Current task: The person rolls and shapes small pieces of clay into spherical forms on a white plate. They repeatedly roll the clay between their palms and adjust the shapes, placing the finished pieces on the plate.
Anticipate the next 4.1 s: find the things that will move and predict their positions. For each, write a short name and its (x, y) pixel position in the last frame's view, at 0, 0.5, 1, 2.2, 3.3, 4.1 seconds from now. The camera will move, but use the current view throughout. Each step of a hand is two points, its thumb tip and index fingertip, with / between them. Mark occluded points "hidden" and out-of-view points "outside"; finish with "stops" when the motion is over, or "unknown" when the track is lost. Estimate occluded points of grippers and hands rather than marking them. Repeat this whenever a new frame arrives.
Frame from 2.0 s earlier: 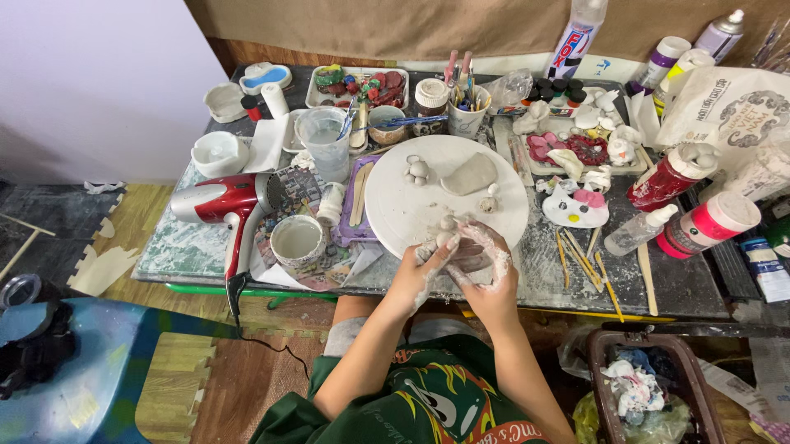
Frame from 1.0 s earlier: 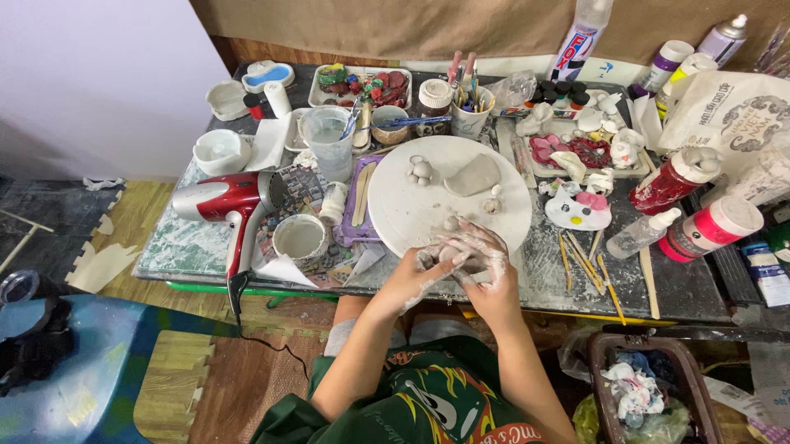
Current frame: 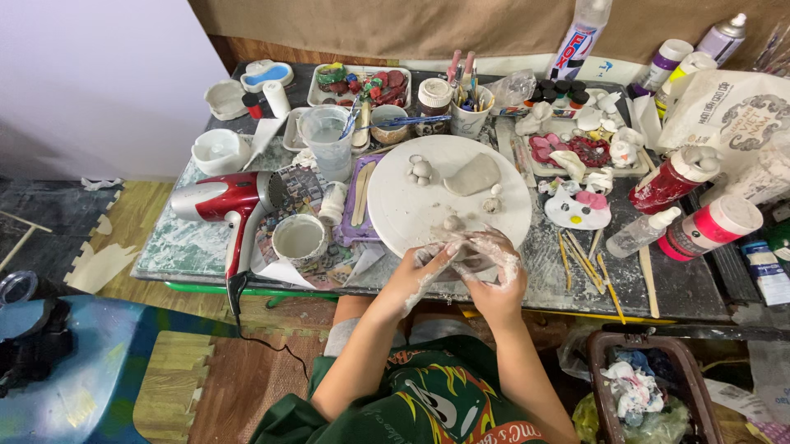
small gray clay ball: (432, 253) (449, 252) (430, 252) (484, 230) hidden hidden
left hand: (452, 250)/(462, 250) (455, 255)/(460, 240) (455, 253)/(460, 243) (419, 231)/(422, 224) (478, 210)/(471, 161) (441, 205)/(472, 202)
right hand: (454, 262)/(473, 241) (451, 265)/(472, 230) (447, 269)/(467, 229) (480, 244)/(505, 215) (555, 197)/(502, 159) (435, 256)/(421, 208)

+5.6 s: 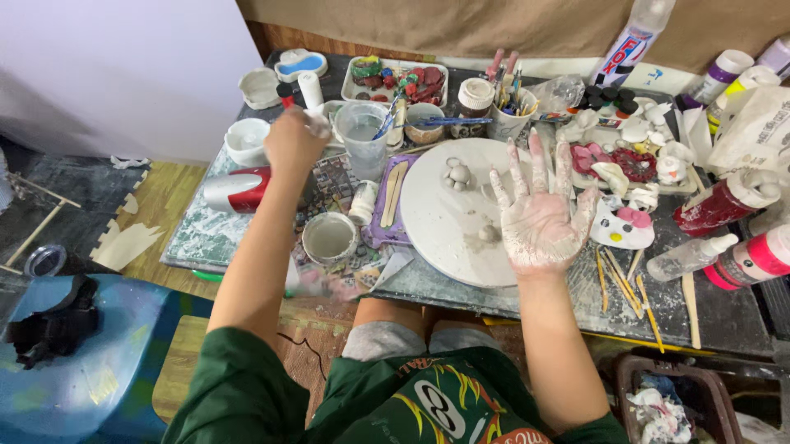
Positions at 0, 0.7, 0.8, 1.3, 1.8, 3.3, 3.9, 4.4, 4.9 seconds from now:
crumpled white tissue: (317, 122) (541, 223) (582, 254) (555, 224) (576, 264) (533, 259) (543, 220) (554, 233) (335, 164)
left hand: (325, 132)/(303, 121) (522, 239)/(537, 224) (541, 263)/(564, 247) (532, 248)/(549, 230) (544, 273)/(576, 270) (516, 261)/(530, 243) (512, 229)/(535, 213) (523, 243)/(530, 231) (332, 163)/(323, 162)
right hand: (598, 187)/(563, 137) (685, 222)/(653, 160) (681, 220)/(647, 161) (678, 223)/(651, 162) (632, 206)/(615, 155) (597, 195)/(597, 157) (626, 212)/(558, 168) (648, 222)/(590, 173) (590, 238)/(570, 209)

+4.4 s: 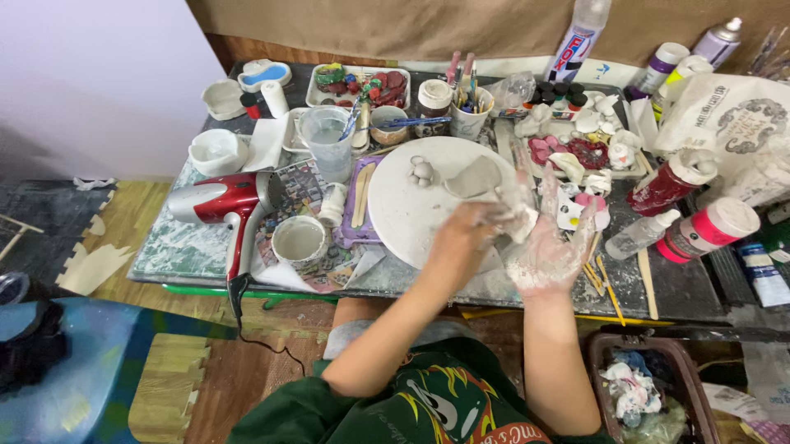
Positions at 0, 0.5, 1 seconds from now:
crumpled white tissue: (518, 218) (305, 165) (306, 168)
left hand: (491, 230)/(497, 219) (303, 165)/(294, 165) (198, 204)/(193, 178)
right hand: (600, 201)/(545, 160) (550, 220)/(531, 195) (695, 278)/(689, 238)

